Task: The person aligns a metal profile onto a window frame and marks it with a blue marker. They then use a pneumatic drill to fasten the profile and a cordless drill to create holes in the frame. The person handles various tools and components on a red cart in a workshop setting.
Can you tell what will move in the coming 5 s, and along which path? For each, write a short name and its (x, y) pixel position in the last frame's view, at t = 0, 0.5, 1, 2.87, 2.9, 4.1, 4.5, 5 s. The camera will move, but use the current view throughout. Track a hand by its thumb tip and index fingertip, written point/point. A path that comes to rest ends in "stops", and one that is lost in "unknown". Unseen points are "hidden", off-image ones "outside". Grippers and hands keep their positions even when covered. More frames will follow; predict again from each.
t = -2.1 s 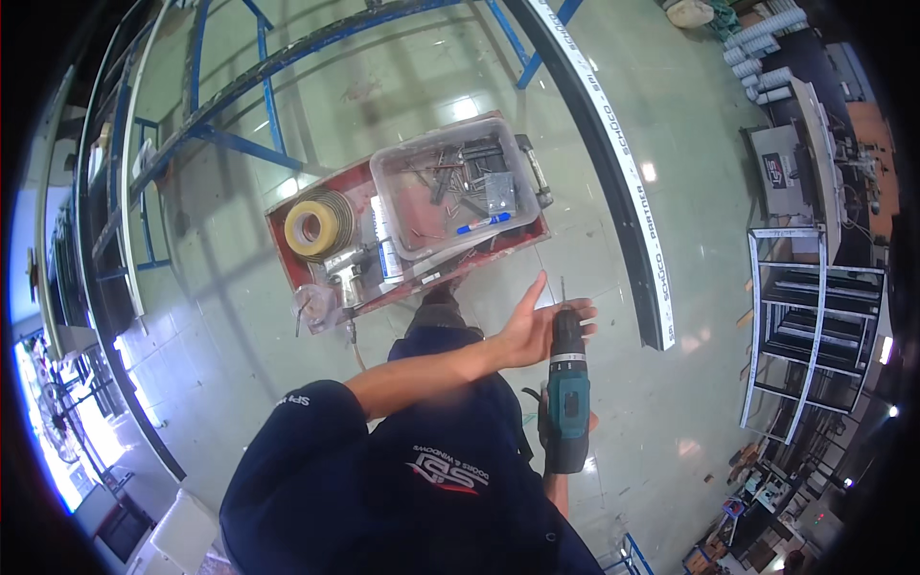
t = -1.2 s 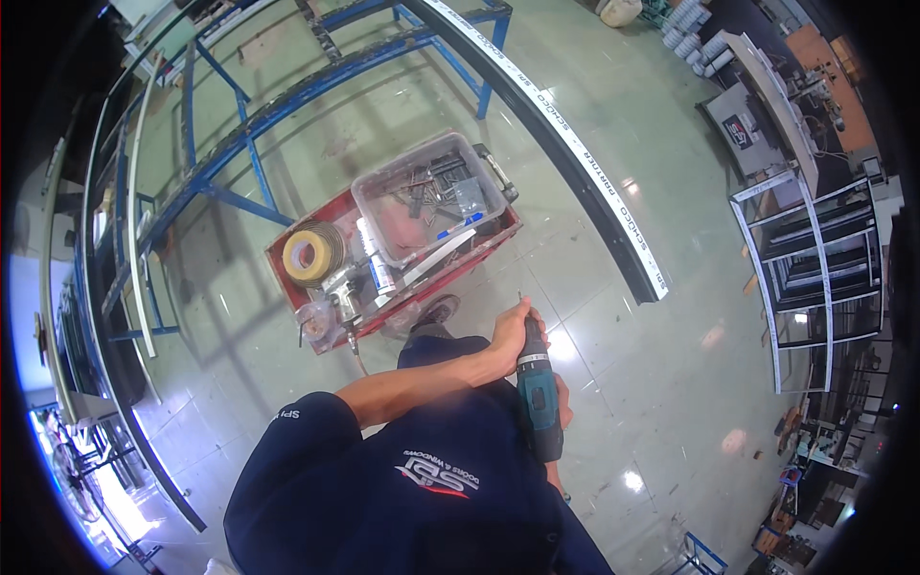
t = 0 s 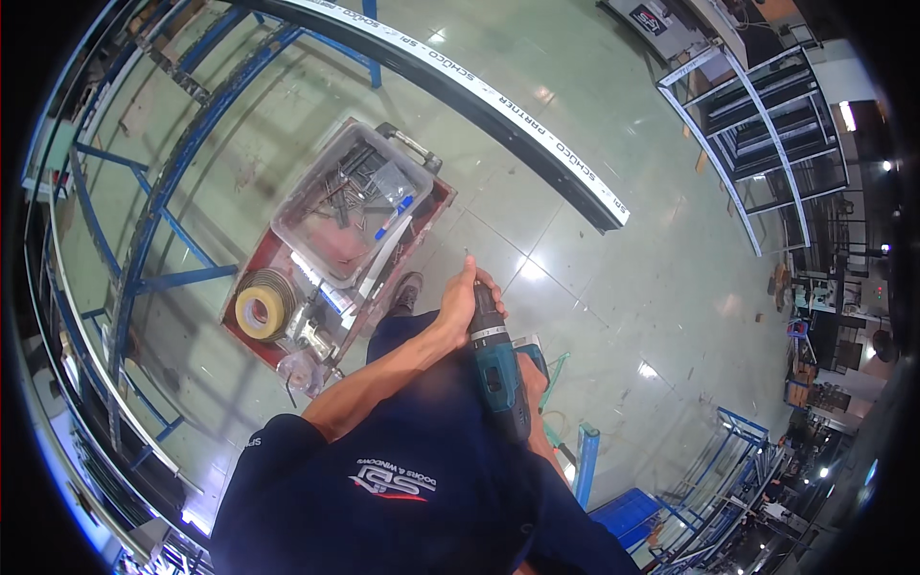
teal cordless drill: (496, 365) (503, 367) (514, 388) (532, 287) (531, 287) (521, 293) (535, 286) (519, 300)
steel twist drill bit: (467, 254) (475, 266) hidden (578, 221) (577, 221) (570, 223) (575, 227) (567, 227)
left hand: (470, 255)/(489, 282) (500, 276)/(502, 300) (544, 310)/(530, 314) (589, 213)/(608, 186) (590, 212)/(608, 186) (587, 208)/(605, 183) stops
right hand: (498, 367)/(504, 353) (505, 366)/(511, 353) (526, 372)/(528, 362) (525, 277)/(547, 270) (524, 277)/(546, 270) (510, 282)/(518, 280) (523, 277)/(537, 274) (521, 284)/(514, 279)

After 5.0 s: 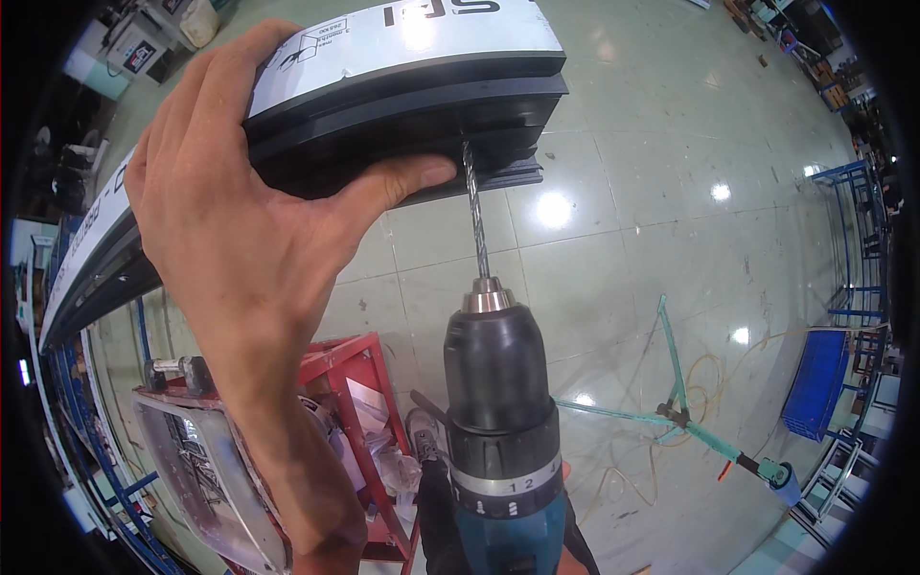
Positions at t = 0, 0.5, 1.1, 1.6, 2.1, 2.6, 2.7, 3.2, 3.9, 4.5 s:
teal cordless drill: (505, 469) (512, 466) (522, 463) (533, 463) (545, 460) (544, 457) (538, 459) (520, 451) (524, 459) (558, 471)
steel twist drill bit: (476, 213) (475, 217) (482, 220) (483, 226) (483, 226) (484, 232) (481, 232) (474, 229) (485, 232) (507, 226)
left hand: (387, 163)/(298, 27) (383, 165)/(295, 28) (391, 166)/(295, 31) (387, 169)/(290, 36) (399, 179)/(285, 38) (407, 184)/(283, 41) (405, 184)/(283, 38) (397, 181)/(277, 44) (397, 175)/(285, 38) (388, 167)/(289, 44)
right hand: (471, 462)/(476, 406) (474, 477)/(514, 414) (482, 451)/(503, 422) (491, 458)/(509, 431) (500, 454)/(518, 424) (506, 457)/(528, 428) (502, 454)/(525, 426) (485, 442)/(507, 417) (490, 460)/(513, 434) (499, 485)/(521, 456)

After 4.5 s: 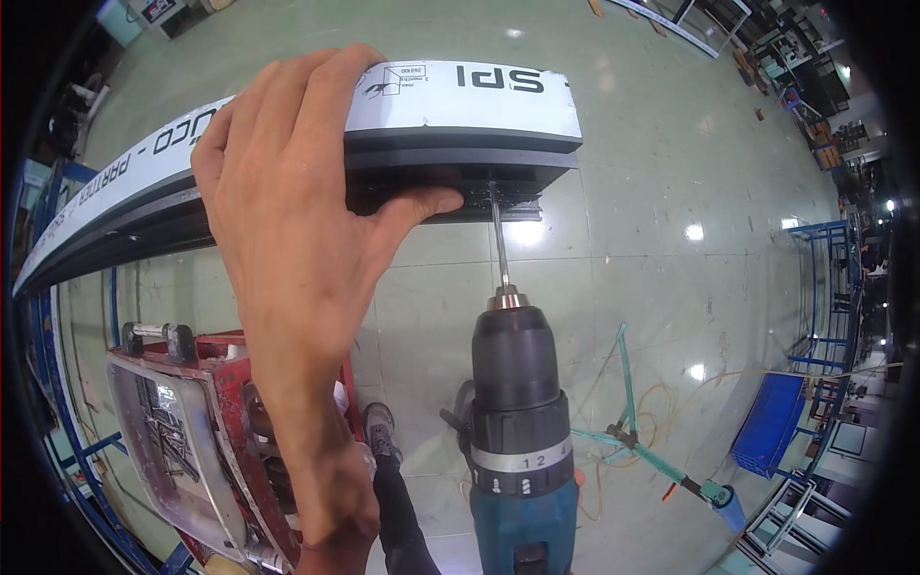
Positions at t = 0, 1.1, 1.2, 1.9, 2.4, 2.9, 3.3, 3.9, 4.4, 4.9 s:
teal cordless drill: (522, 460) (525, 468) (532, 467) (536, 489) (493, 468) (487, 447) (484, 447) (498, 463) (499, 456) (491, 459)
steel twist drill bit: (500, 246) (493, 245) (497, 245) (505, 354) (443, 261) (464, 204) (468, 213) (484, 238) (484, 232) (481, 230)
left hand: (425, 187)/(370, 64) (428, 187)/(365, 66) (434, 190)/(372, 67) (465, 167)/(355, 88) (429, 191)/(370, 73) (434, 231)/(371, 62) (437, 233)/(374, 67) (430, 244)/(360, 65) (407, 229)/(363, 62) (387, 219)/(364, 60)
right hand: (469, 469)/(490, 445) (492, 497)/(511, 470) (498, 498)/(517, 470) (493, 506)/(520, 470) (457, 451)/(488, 410) (466, 435)/(502, 399) (457, 467)/(487, 427) (481, 467)/(509, 423) (470, 462)/(495, 422) (457, 464)/(483, 428)

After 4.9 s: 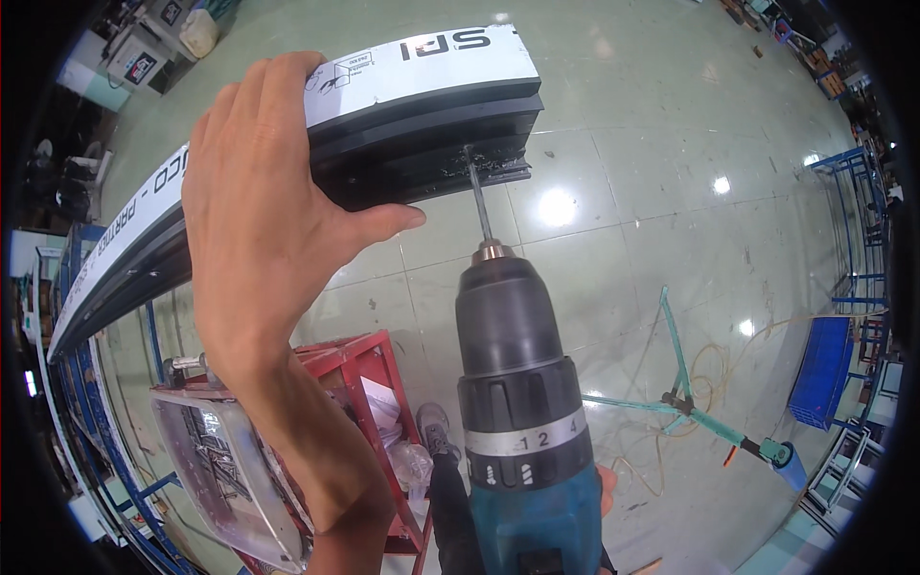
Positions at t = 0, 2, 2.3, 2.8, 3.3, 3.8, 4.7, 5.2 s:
teal cordless drill: (525, 438) (525, 432) (518, 434) (511, 434) (508, 434) (523, 440) outside outside
steel twist drill bit: (480, 203) (473, 181) (473, 207) (470, 215) (467, 220) (465, 220) (410, 477) (357, 523)
left hand: (382, 207)/(321, 65) (364, 202)/(329, 69) (364, 192)/(323, 55) (377, 197)/(321, 60) (378, 192)/(320, 60) (378, 198)/(313, 62) (415, 493)/(442, 521) (327, 565)/(364, 572)
right hand: (490, 448)/(513, 407) (487, 448)/(509, 417) (498, 436)/(518, 410) (499, 432)/(520, 408) (495, 431)/(512, 404) (505, 442)/(520, 417) (538, 563)/(532, 545) outside

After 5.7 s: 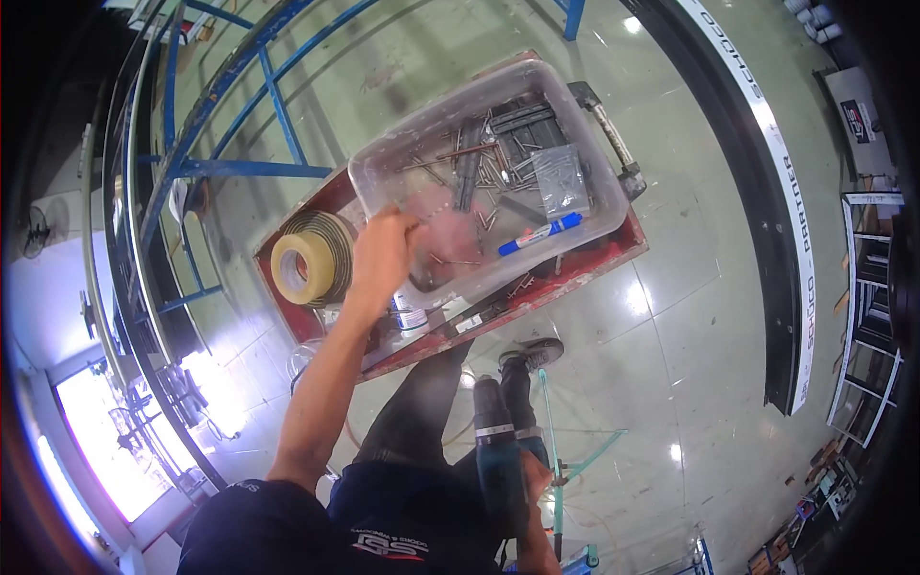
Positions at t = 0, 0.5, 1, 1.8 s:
teal cordless drill: (499, 457) (543, 453) (537, 451) (537, 445)
left hand: (422, 229)/(416, 224) (455, 258)/(457, 243) (460, 263)/(458, 252) (501, 193)/(499, 187)
right hand: (514, 461)/(513, 450) (535, 458)/(540, 458) (519, 454)/(529, 454) (514, 448)/(525, 449)

